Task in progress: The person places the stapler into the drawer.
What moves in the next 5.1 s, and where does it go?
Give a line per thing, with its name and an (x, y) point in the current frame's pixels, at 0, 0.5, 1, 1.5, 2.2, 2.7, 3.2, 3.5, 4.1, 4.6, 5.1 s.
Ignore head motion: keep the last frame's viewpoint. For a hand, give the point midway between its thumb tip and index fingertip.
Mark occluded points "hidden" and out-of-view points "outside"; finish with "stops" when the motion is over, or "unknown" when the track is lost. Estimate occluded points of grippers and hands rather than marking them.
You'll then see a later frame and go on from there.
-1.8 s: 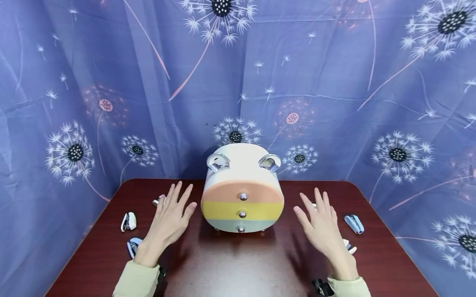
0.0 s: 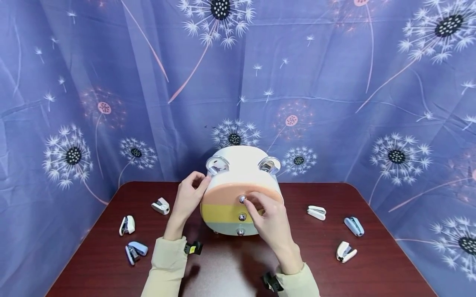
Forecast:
peach drawer with silver knob: (242, 194) (242, 194) (243, 197) (242, 204) (243, 214) (243, 218) stops
right hand: (247, 200) (242, 200) (243, 206) (243, 217) (246, 230) (246, 236) (246, 240) (247, 241) (297, 244) (330, 245) (344, 250)

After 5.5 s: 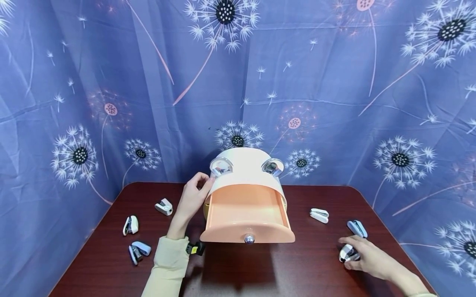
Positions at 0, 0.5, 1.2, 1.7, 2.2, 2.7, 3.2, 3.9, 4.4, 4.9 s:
white mini stapler: (349, 254) (348, 254) (339, 231) (319, 213) (283, 204) (259, 203) (240, 214) (228, 214) stops
right hand: (344, 254) (345, 257) (335, 235) (316, 215) (281, 209) (256, 207) (240, 218) (227, 212) (248, 205) (295, 194)

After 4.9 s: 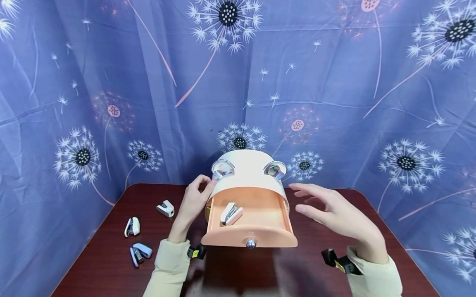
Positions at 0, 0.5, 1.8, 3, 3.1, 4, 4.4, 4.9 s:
blue mini stapler: (364, 231) (364, 231) (361, 232) (359, 234) (358, 234) (358, 211) (343, 201) (323, 199)
right hand: (297, 198) (341, 200) (366, 227) unknown

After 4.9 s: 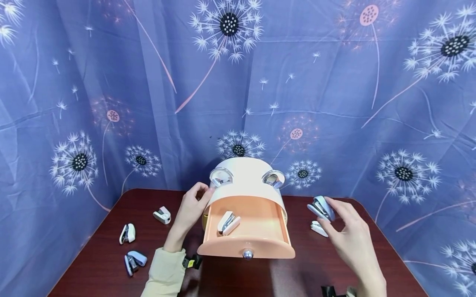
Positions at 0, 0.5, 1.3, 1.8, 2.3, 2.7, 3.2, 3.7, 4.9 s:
blue mini stapler: (321, 209) (292, 214) (260, 223) (247, 223) stops
right hand: (325, 209) (293, 217) (261, 226) (248, 224) (247, 221) (265, 214) (310, 201) (321, 204) (321, 230)

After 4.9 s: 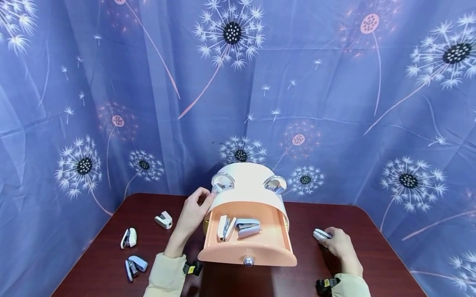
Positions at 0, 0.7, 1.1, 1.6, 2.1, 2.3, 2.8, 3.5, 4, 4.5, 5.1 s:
white mini stapler: (322, 236) (326, 226) (331, 217) (328, 209) (310, 210) (301, 213) (276, 225) (268, 233) stops
right hand: (324, 237) (328, 226) (332, 217) (330, 210) (313, 211) (303, 213) (279, 226) (269, 235) (269, 231) (275, 233) (260, 259)

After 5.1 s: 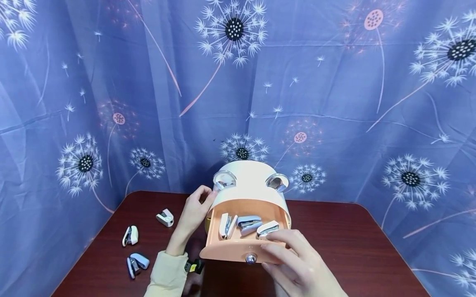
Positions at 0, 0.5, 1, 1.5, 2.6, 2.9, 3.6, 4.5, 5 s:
peach drawer with silver knob: (250, 240) (250, 240) (250, 240) (250, 235) (248, 211) stops
right hand: (264, 257) (250, 267) (250, 266) (251, 256) (251, 219) (252, 219) (295, 194) (286, 196) (287, 197)

